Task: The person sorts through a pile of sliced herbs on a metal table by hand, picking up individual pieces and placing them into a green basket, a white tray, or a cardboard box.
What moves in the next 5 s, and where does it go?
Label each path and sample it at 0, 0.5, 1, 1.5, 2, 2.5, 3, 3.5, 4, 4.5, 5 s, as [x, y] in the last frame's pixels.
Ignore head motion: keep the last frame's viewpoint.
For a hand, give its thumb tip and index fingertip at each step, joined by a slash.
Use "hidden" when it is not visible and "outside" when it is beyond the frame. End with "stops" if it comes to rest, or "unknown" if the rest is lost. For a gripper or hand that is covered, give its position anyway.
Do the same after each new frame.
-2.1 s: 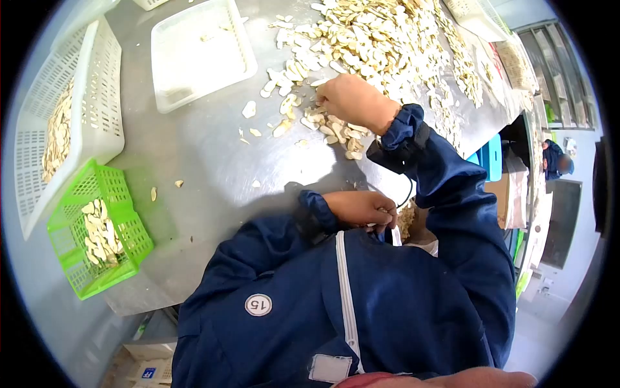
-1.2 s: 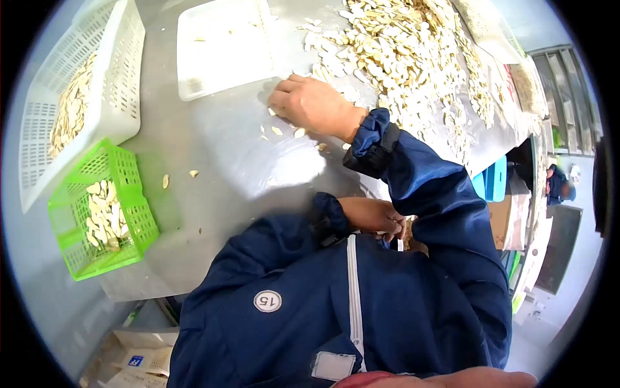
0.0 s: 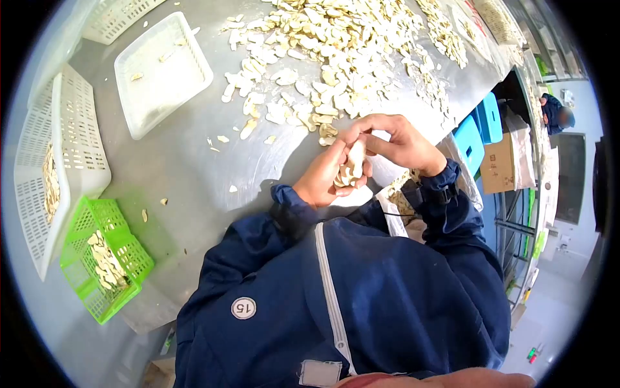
handful of pale herb slices: [349, 171] [350, 185] hidden hidden hidden hidden hidden [356, 211] [358, 188] [355, 187] [354, 200]
left hand: [345, 132]/[371, 155] [366, 166]/[372, 179] [378, 213]/[373, 222] [377, 215]/[372, 224] [377, 215]/[373, 224] [378, 214]/[373, 223] [377, 208]/[375, 218] [379, 204]/[375, 214] [371, 160]/[380, 184] [369, 170]/[375, 182] [375, 188]/[378, 199]
right hand: [363, 136]/[353, 133] [317, 102]/[318, 95] [257, 80]/[266, 79] [317, 121]/[308, 113] [282, 120]/[271, 105] [303, 101]/[295, 90] [311, 118]/[306, 108] [365, 121]/[361, 110] [368, 127]/[366, 117] [353, 102]/[343, 91] [318, 107]/[317, 97]

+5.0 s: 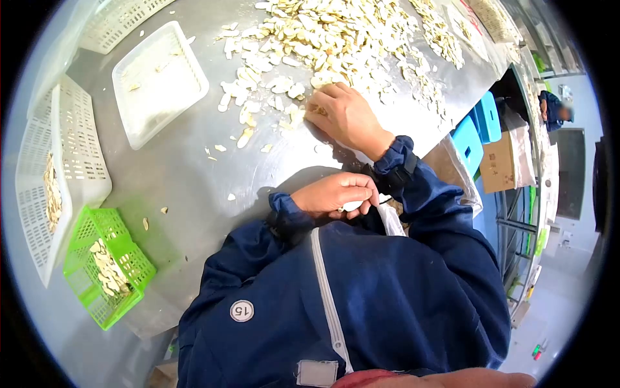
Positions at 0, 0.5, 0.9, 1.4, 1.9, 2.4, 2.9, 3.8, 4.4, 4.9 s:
handful of pale herb slices: [351, 206] [346, 177] [352, 189] [351, 189] [352, 191] [352, 190] [345, 204] [358, 215] stops
left hand: [371, 193]/[374, 205] [344, 142]/[368, 160] [363, 173]/[376, 168] [366, 176]/[372, 178] [365, 178]/[372, 179] [365, 179]/[374, 178] [368, 184]/[376, 188] [373, 207]/[378, 212] [369, 207]/[377, 213] [368, 205]/[378, 210]
right hand: [314, 114]/[313, 104] [359, 134]/[357, 128] [351, 103]/[349, 95] [334, 101]/[332, 92] [330, 106]/[332, 97] [325, 87]/[325, 80] [229, 53]/[224, 29] [340, 126]/[330, 111] [271, 44]/[267, 40] [270, 48]/[268, 42]

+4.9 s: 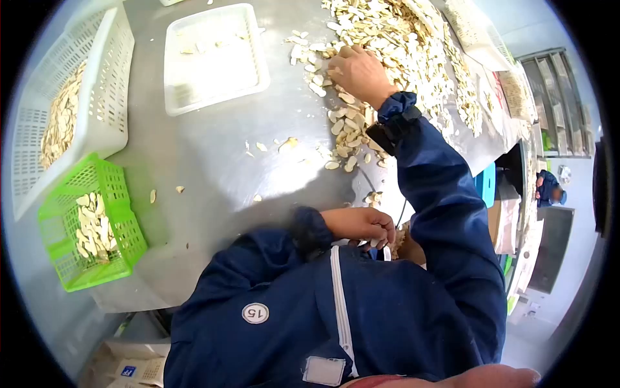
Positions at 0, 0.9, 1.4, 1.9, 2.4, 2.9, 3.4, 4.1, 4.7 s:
handful of pale herb slices: [372, 242] [370, 243] [371, 243] [367, 236] [373, 194] [372, 188] [364, 197] [369, 209] [368, 208]
left hand: [386, 238]/[391, 245] [387, 237]/[388, 242] [390, 237]/[388, 244] [390, 225]/[392, 230] [378, 176]/[378, 183] [372, 169]/[374, 176] [371, 171]/[376, 179] [383, 192]/[388, 194] [382, 193]/[388, 193]
right hand: [335, 70]/[335, 64] [333, 74]/[334, 69] [360, 99]/[358, 94] [365, 106]/[368, 102] [390, 186]/[384, 182] [395, 183]/[395, 167] [377, 211]/[382, 196] [406, 143]/[404, 136] [417, 139]/[416, 131]

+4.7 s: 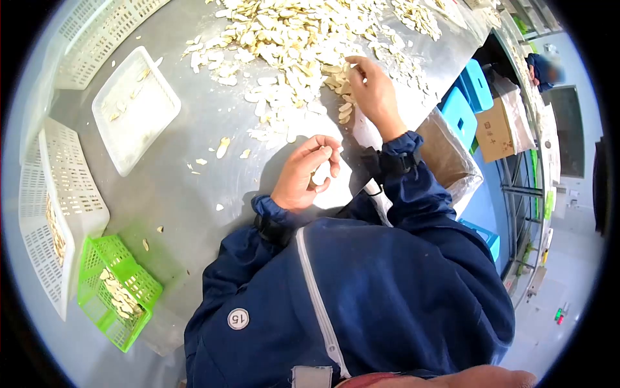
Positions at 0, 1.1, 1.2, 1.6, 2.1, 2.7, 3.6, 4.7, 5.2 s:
handful of pale herb slices: [321, 172] [319, 164] [318, 167] [321, 171] [325, 174] [323, 174] [325, 175] [314, 161] [314, 161]
left hand: [328, 149]/[336, 146] [311, 133]/[334, 138] [312, 134]/[333, 143] [323, 144]/[336, 146] [329, 150]/[339, 149] [332, 155]/[341, 152] [332, 155]/[342, 152] [305, 134]/[329, 135] [304, 131]/[330, 136]
right hand: [353, 72]/[349, 63] [345, 126]/[337, 118] [345, 119]/[341, 113] [335, 68]/[332, 60] [257, 70]/[257, 65] [309, 62]/[299, 56] [234, 48]/[218, 37] [307, 86]/[307, 75] [330, 87]/[322, 83]

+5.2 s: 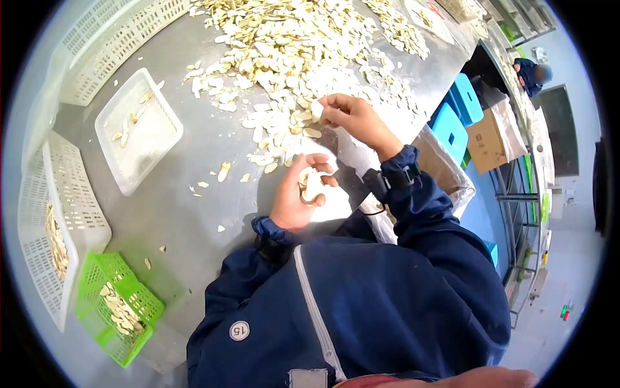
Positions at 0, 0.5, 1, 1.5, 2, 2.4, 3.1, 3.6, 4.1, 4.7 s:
handful of pale herb slices: [310, 183] [314, 188] [314, 189] [317, 194] [322, 196] [322, 197] [321, 193] [326, 207] [329, 223] [314, 188]
left hand: [301, 156]/[325, 160] [314, 164]/[324, 166] [318, 167]/[326, 168] [324, 181]/[333, 175] [329, 176]/[340, 182] [330, 177]/[342, 181] [324, 170]/[340, 179] [335, 181]/[347, 195] [345, 206]/[353, 218] [311, 161]/[324, 169]
right hand: [324, 112]/[317, 109] [333, 113]/[328, 107] [308, 104]/[303, 98] [298, 144]/[284, 136] [331, 118]/[326, 109] [348, 109]/[344, 110] [315, 131]/[307, 118] [339, 126]/[331, 109] [300, 182]/[283, 167] [376, 143]/[372, 134]

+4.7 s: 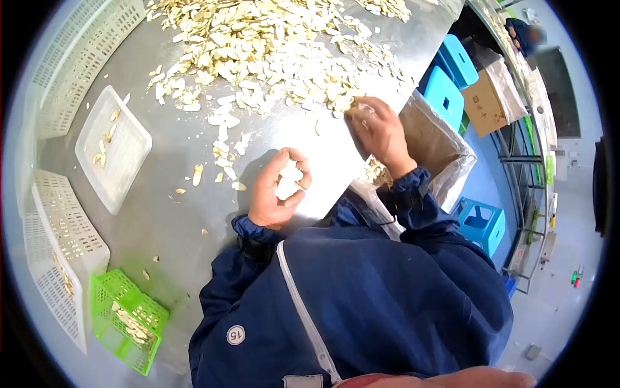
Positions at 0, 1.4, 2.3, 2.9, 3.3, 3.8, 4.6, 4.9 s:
handful of pale herb slices: [288, 180] [304, 208] [307, 206] [299, 190] stops
left hand: [281, 151]/[296, 158] [315, 177]/[328, 192] [316, 177]/[328, 195] [298, 162]/[311, 170] [303, 165]/[315, 178] [302, 164]/[315, 174] stops
right hand: [355, 120]/[349, 111] [305, 81]/[301, 63] [277, 126]/[264, 103] [334, 115]/[327, 102] [349, 132]/[340, 123] [377, 97]/[374, 84] [361, 101]/[360, 92] [362, 110]/[361, 102]

